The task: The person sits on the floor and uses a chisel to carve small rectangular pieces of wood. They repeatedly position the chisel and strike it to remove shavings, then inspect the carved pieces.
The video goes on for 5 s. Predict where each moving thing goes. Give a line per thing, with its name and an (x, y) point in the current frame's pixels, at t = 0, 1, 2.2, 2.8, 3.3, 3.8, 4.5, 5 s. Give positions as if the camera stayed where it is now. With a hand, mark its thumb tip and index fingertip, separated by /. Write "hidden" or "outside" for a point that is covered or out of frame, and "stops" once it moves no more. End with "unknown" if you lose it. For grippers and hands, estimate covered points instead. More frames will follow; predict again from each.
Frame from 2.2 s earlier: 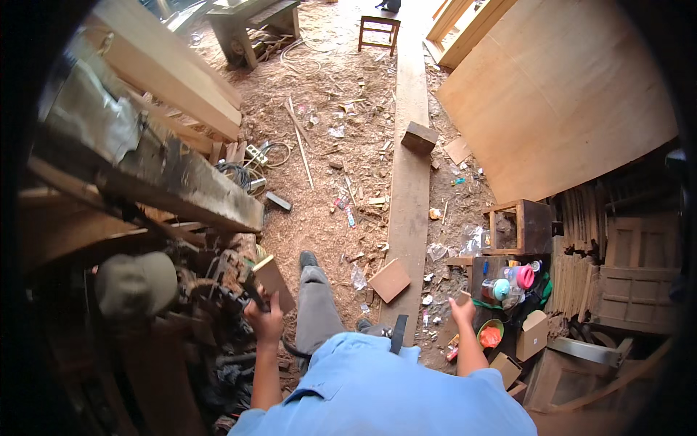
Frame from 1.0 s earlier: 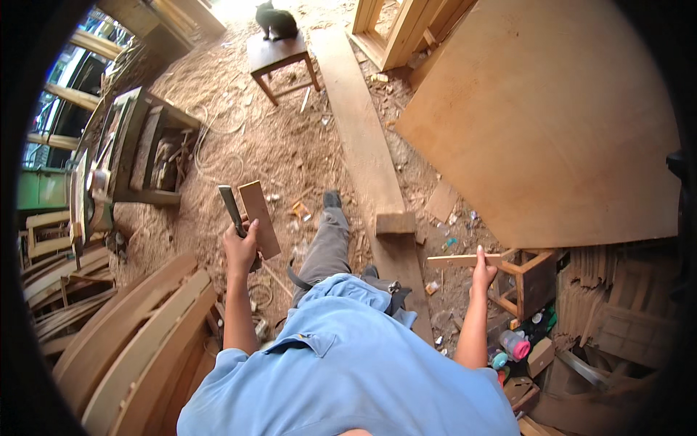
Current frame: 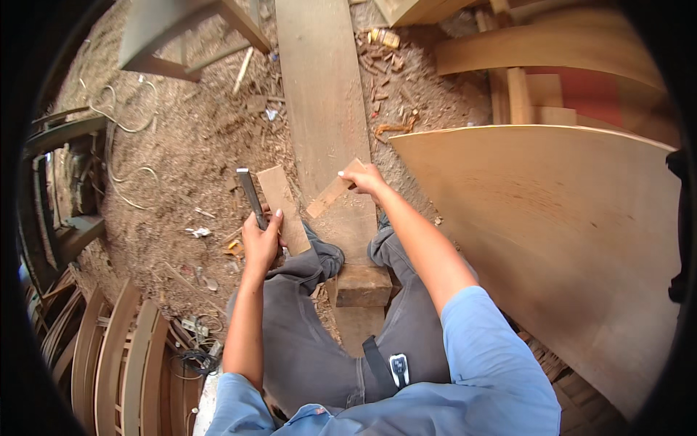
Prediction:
metal chisel: (253, 201) (269, 200) (284, 175) (302, 182) (334, 192) (423, 182) (379, 178) (349, 175)
wide rectangular wood piece: (283, 207) (299, 224) (335, 160) (328, 185) stops
left hand: (280, 211)/(275, 208) (291, 216)/(283, 207) (281, 192)/(274, 193) (297, 207)/(295, 206) (338, 223)/(330, 189) (322, 190)/(310, 174) (332, 191)/(326, 186) (325, 191)/(309, 185)
right hand: (339, 175)/(345, 174) (344, 188)/(347, 176) (338, 139)/(341, 131) (327, 175)/(311, 158) (333, 205)/(329, 194) (420, 162)/(413, 159) (366, 172)/(372, 161) (344, 165)/(346, 160)

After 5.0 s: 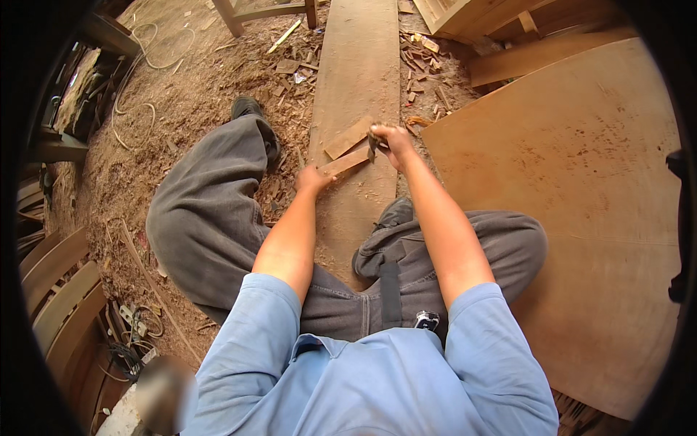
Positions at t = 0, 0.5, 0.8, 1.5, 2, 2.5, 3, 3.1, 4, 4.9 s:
metal chisel: (375, 144) (380, 153) (382, 146) (378, 143) (375, 138) (375, 133) (366, 134) (363, 130) (371, 135) (370, 133)
left hand: (334, 180)/(316, 172) (317, 175)/(317, 166) (318, 177)/(320, 170) (319, 178)/(323, 177) (317, 178)/(319, 180) (324, 176)/(328, 176) stops
right hand: (372, 128)/(375, 126) (381, 146)/(390, 138) (383, 134)/(395, 132) (373, 135)/(390, 122) (374, 135)/(384, 124) (373, 133)/(384, 118) (365, 132)/(375, 127) (361, 131)/(372, 124) (372, 131)/(378, 119) (368, 134)/(376, 123)

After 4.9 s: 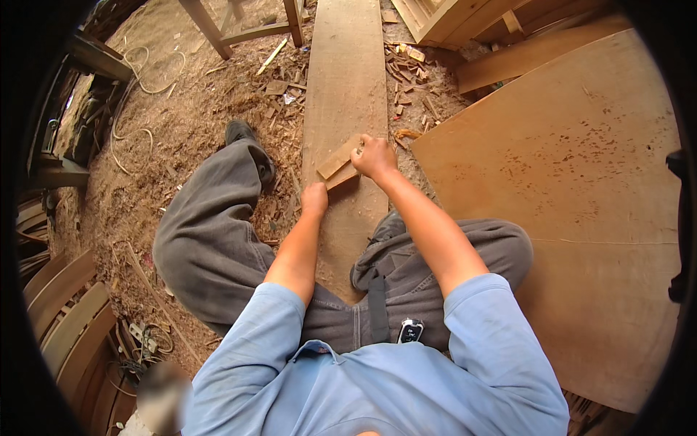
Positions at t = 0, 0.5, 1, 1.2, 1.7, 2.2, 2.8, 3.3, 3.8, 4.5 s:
metal chisel: (358, 152) (369, 135) (363, 145) (370, 134) (370, 147) (367, 147) (381, 118) (374, 170) (384, 157) (469, 168)
narrow wooden strip: (339, 179) (342, 165) (343, 174) (340, 165) (342, 173) (342, 176) (345, 142) (343, 184) (337, 182) (348, 186)
left hand: (320, 192)/(321, 193) (325, 172)/(327, 173) (327, 186)/(330, 187) (327, 170)/(329, 171) (323, 188)/(327, 188) (324, 192)/(329, 189) (327, 152)/(330, 152) (324, 195)/(328, 191) (324, 191)/(323, 188) (345, 188)/(343, 185)
right hand: (356, 153)/(364, 141) (369, 129)/(376, 115) (364, 145)/(367, 131) (374, 125)/(378, 113) (369, 146)/(374, 135) (363, 147)/(370, 133) (388, 110)/(391, 102) (373, 160)/(380, 148) (383, 145)/(392, 135) (472, 164)/(483, 152)

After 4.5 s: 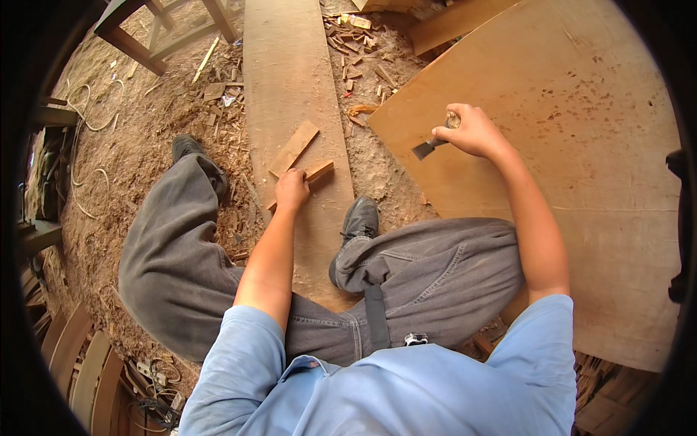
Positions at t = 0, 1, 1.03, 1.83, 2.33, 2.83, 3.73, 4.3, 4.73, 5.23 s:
metal chisel: (436, 140) (323, 190) (323, 190) (323, 190) (323, 190) (323, 190) (327, 161) (332, 162) (329, 151) (315, 155)
narrow wooden strip: (308, 179) (285, 188) (286, 191) (281, 204) (288, 185) (295, 179) stops
small wood chip: hidden hidden hidden hidden (401, 139) (322, 155) (313, 158) stops
left hand: (304, 182)/(302, 178) (280, 195)/(277, 191) (281, 196)/(277, 192) (279, 202)/(274, 197) (283, 192)/(280, 187) (291, 188)/(287, 180) (287, 186)/(288, 178) (291, 189)/(297, 181) stops
right hand: (438, 134)/(450, 118) (421, 202)/(421, 199) (426, 206)/(426, 201) (409, 209)/(412, 202) (408, 141)/(402, 137) (324, 154)/(325, 151) (322, 162)/(331, 138) (329, 160)/(333, 139) (327, 157)/(327, 133) (315, 153)/(319, 130)

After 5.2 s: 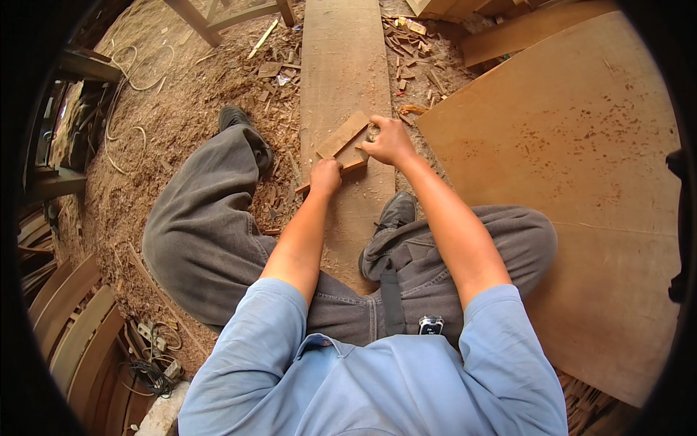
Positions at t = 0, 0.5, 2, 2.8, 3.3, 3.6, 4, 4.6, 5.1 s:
metal chisel: (368, 142) (362, 138) (359, 132) (358, 123) (352, 144) (367, 108) (357, 141) (362, 144) (365, 121)
narrow wooden strip: (341, 170) (340, 168) (335, 171) (326, 159) (330, 173) (329, 148) (333, 172) (332, 174) (335, 157)
left hand: (335, 172)/(339, 170) (336, 173)/(339, 168) (329, 170)/(329, 171) (322, 162)/(323, 165) (322, 176)/(324, 176) (326, 156)/(325, 157) (325, 176)/(326, 176) (325, 182)/(327, 181) (330, 160)/(328, 164)
right hand: (367, 141)/(372, 121) (362, 145)/(366, 133) (358, 135)/(357, 130) (356, 124)/(356, 123) (350, 142)/(350, 140) (362, 115)/(362, 115) (354, 141)/(356, 140) (360, 144)/(358, 141) (365, 122)/(362, 122)

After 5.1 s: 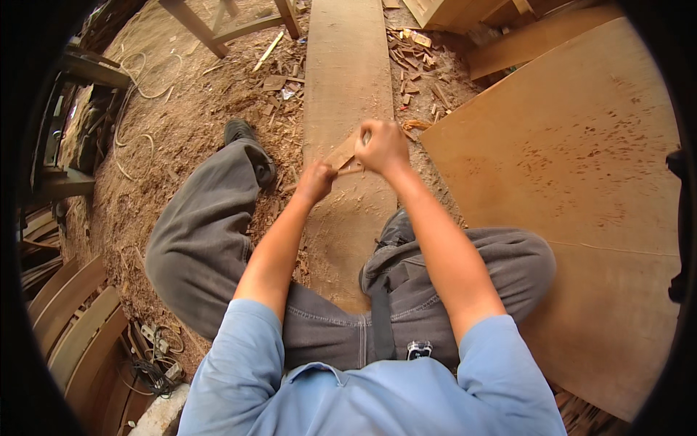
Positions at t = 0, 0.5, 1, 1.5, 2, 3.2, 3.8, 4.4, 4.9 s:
metal chisel: (365, 138) (357, 165) (359, 164) (364, 156) (355, 168) (366, 169) (404, 181) stops
narrow wooden strip: (338, 172) (313, 197) (318, 198) (319, 192) (321, 199) (336, 189) (316, 149) (216, 177) (253, 157)
left hand: (332, 175)/(331, 179) (338, 193)/(338, 191) (342, 190)/(342, 189) (343, 185)/(345, 186) (344, 193)/(345, 193) (337, 190)/(336, 188) (322, 150)/(314, 148) (213, 157)/(213, 150) (289, 135)/(287, 129)
right hand: (365, 139)/(362, 139) (355, 167)/(355, 161) (357, 166)/(358, 158) (362, 154)/(363, 154) (354, 167)/(353, 163) (365, 162)/(375, 159) (510, 172)/(498, 166) (430, 231)/(438, 225) (460, 192)/(457, 192)

